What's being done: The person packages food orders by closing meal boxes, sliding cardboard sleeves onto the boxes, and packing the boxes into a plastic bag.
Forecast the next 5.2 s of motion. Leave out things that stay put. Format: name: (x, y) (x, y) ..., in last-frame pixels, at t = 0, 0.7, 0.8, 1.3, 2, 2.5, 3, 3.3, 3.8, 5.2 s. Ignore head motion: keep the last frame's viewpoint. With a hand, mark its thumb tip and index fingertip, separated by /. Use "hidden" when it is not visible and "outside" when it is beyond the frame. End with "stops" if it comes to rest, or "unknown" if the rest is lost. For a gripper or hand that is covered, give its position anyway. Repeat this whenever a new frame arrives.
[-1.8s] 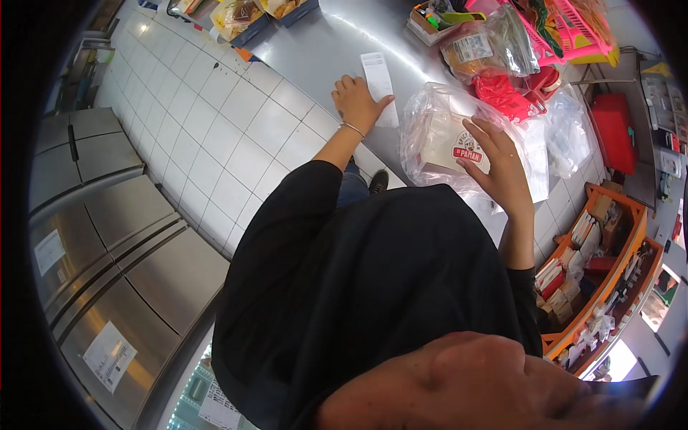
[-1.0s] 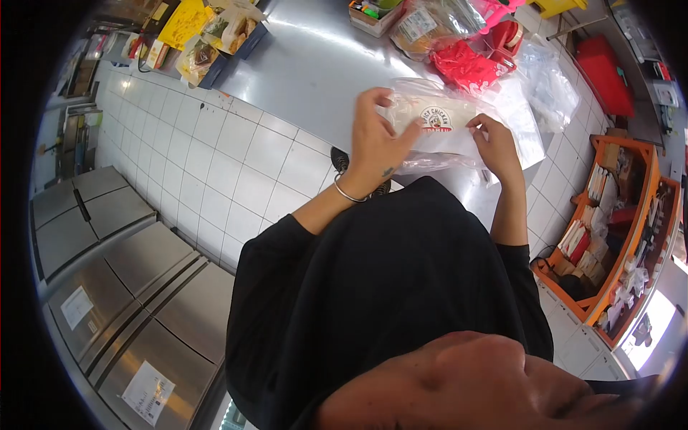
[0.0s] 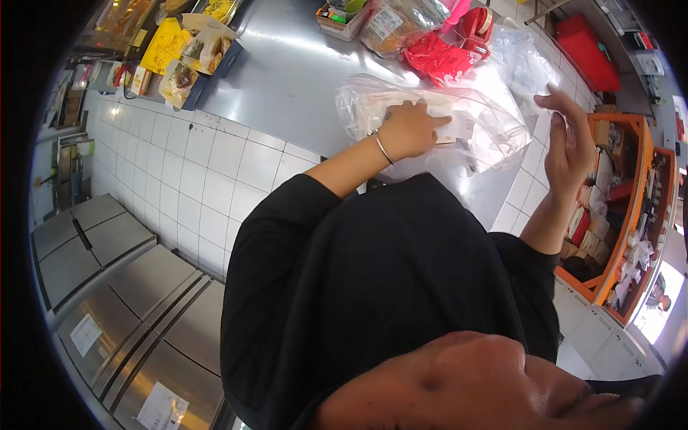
clear plastic bag with red and white meal boxes: (421, 123) (395, 107) (394, 112) (395, 116) (392, 114) (377, 117) (399, 96) (351, 74) (283, 90) (289, 73)
left hand: (435, 137)/(445, 123) (433, 127)/(441, 113) (426, 132)/(437, 119) (345, 139)/(352, 110) (416, 130)/(411, 94) (427, 131)/(417, 89) (397, 58)/(400, 42) outside (242, 80)/(241, 64) (274, 64)/(271, 53)
right hand: (533, 124)/(533, 97) (433, 140)/(453, 92) (427, 136)/(443, 87) (426, 119)/(429, 103) (409, 127)/(417, 81) (389, 124)/(385, 105) (472, 126)/(510, 84) (409, 113)/(477, 124) (334, 72)/(304, 100) (353, 5)/outside

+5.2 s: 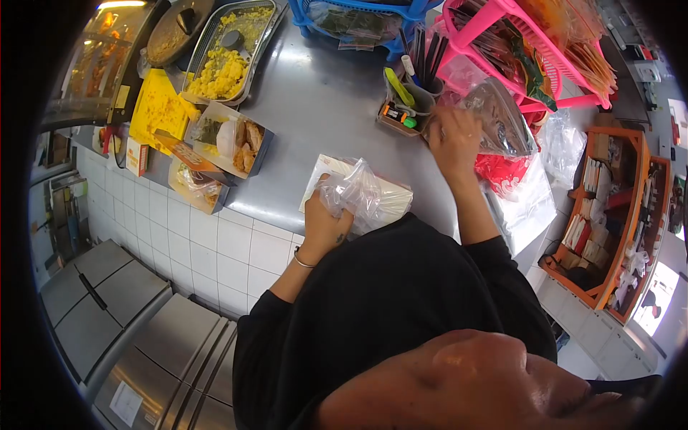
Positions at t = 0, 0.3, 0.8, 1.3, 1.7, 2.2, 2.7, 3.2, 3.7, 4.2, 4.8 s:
clear plastic bag with red and white meal boxes: (358, 193) (357, 195) (356, 195) (357, 207) (362, 214) (363, 216) (366, 211) (350, 210) (348, 214) stops
thin white cable tie: hidden hidden (414, 109) (438, 120) (360, 190) (362, 193) (365, 197) (368, 201) (370, 208) (370, 207) (365, 208)
left hand: (352, 201)/(342, 181) (352, 201)/(344, 185) (356, 208)/(346, 184) (352, 223)/(351, 202) (343, 217)/(356, 207) (350, 200)/(344, 196) (348, 203)/(345, 190) (350, 209)/(351, 199) (358, 229)/(355, 210) stops
right hand: (438, 119)/(434, 109) (434, 115)/(434, 107) (432, 114)/(427, 105) (462, 129)/(461, 121) (369, 189)/(368, 182) (372, 206)/(370, 195) (370, 212)/(370, 205) (375, 201)/(389, 195) (379, 207)/(394, 209) (377, 211)/(385, 210) (371, 211)/(382, 210)

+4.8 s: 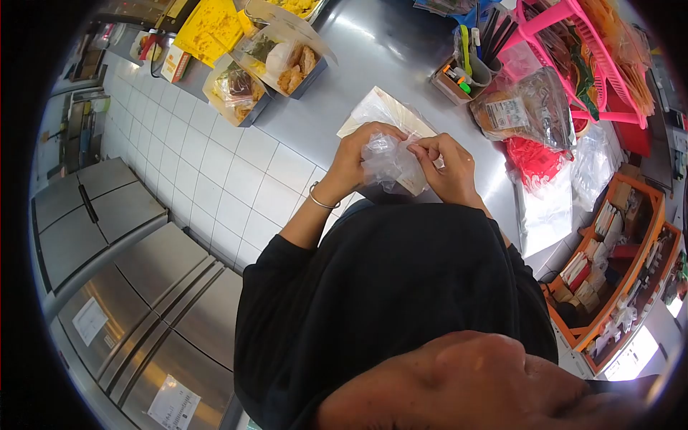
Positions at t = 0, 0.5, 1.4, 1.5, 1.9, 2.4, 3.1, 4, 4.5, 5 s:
clear plastic bag with red and white meal boxes: (388, 142) (389, 141) (389, 138) (389, 138) (387, 138) (388, 139) (389, 139) (390, 138) (399, 138) (405, 116)
left hand: (398, 166)/(398, 140) (398, 165)/(400, 138) (390, 145)/(395, 133) (390, 144)/(394, 132) (387, 135)/(393, 131) (387, 139)/(393, 133) (386, 153)/(392, 139) (389, 152)/(395, 138) (392, 162)/(408, 152) (410, 139)/(428, 118)
right hand: (415, 148)/(427, 148) (412, 149)/(423, 138) (420, 159)/(416, 147) (418, 161)/(412, 150) (406, 161)/(401, 151) (418, 142)/(424, 136) (415, 144)/(421, 136) (409, 144)/(412, 140) (401, 119)/(397, 112) (413, 161)/(415, 127)

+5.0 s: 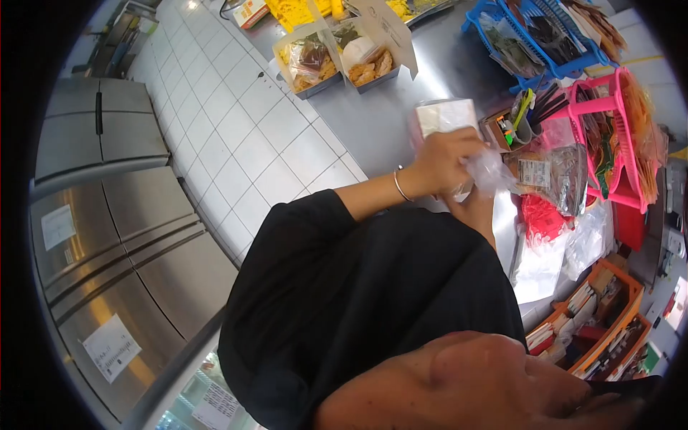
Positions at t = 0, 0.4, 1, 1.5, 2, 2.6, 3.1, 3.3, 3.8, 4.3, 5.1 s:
clear plastic bag with red and white meal boxes: (451, 145) (505, 243) (511, 303) stops
white paper order slip: hidden hidden (276, 69) (285, 67) (293, 64) (241, 21) (260, 31) (343, 76) (430, 179) (434, 196) (435, 189)
orange Mang Katsu meal box: (308, 62) (308, 62) (308, 62) (308, 62) (333, 66) (340, 75) (363, 86) (375, 98) stops
small white box with orange lettering: (251, 12) (251, 12) (251, 12) (251, 12) (251, 12) (274, 1) (269, 31) (384, 121) (464, 184) (503, 195) (503, 205)
left hand: (463, 164)/(486, 152) (499, 217)/(523, 196) (268, 74)/(268, 72) (280, 61)/(278, 55) (273, 62)/(267, 58) (287, 18)/outside (262, 59)/(282, 20) (357, 153)/(397, 92) (439, 167)/(442, 127) (430, 194)/(448, 166) (429, 212)/(444, 174)
right hand: (457, 184)/(469, 156) (520, 259)/(534, 237) (522, 312)/(563, 303) (343, 93)/(367, 80) (365, 85)/(382, 86) (381, 91)/(392, 88) (409, 95)/(422, 90) (432, 117)/(457, 104) (452, 228)/(449, 223) (486, 187)/(500, 178) (567, 155)/(568, 151)

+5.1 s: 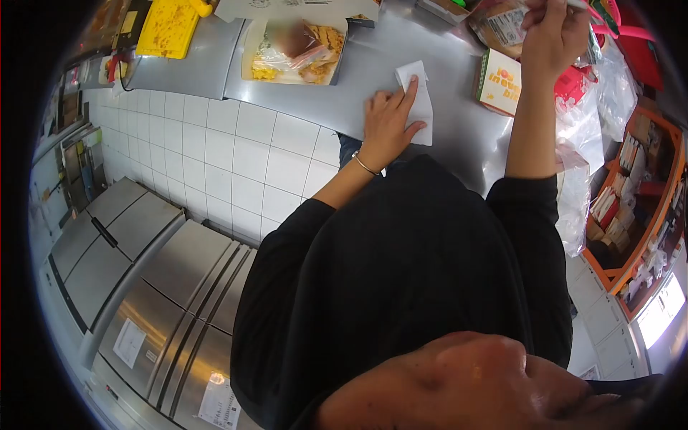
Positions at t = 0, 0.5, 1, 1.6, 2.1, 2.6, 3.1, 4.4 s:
white paper order slip: (416, 102) (414, 98) (414, 98) (414, 98) (414, 98) (427, 79) stops
orange Mang Katsu meal box: (292, 49) (292, 49) (292, 49) (292, 49) (292, 49) (292, 49) (305, 52) (309, 60)
blue pen: (575, 4) (458, 125) (458, 114) (468, 92) (427, 92) (440, 75) (467, 68) (467, 68)
right hand: outside (443, 111)/(452, 109) (432, 107)/(433, 105) (440, 91)/(448, 98) (423, 105)/(437, 88) (435, 94)/(450, 85) (366, 39)/(377, 22) (319, 55)/(365, 37)

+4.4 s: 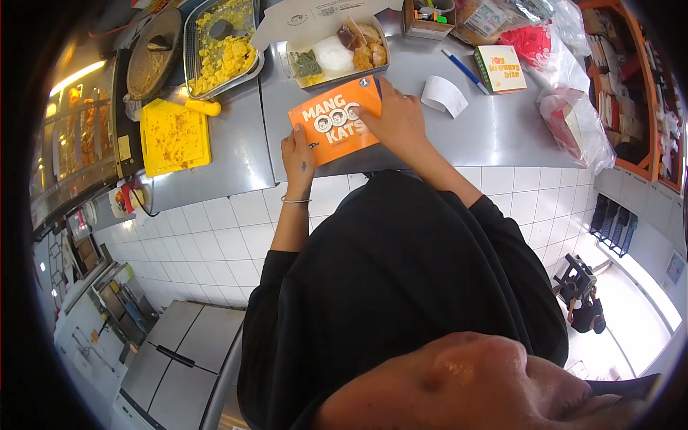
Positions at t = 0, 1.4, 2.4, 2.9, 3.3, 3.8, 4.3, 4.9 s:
orange Mang Katsu meal box: (338, 120) (350, 118) (369, 112) (367, 109) (358, 112) (354, 115) (348, 118) (452, 106)
left hand: (296, 125)/(306, 132) (349, 154)/(363, 138) (365, 148)/(374, 130) (368, 146)/(376, 127) (369, 147)/(374, 125) (368, 148)/(372, 125) (351, 136)/(315, 115) outside
right hand: (358, 111)/(385, 81) (390, 130)/(375, 112) (544, 14)/(537, 16) (542, 23)/(549, 30) (494, 64)/(484, 49) (381, 137)/(394, 132) (369, 135)/(362, 100) (459, 126)/(449, 75)

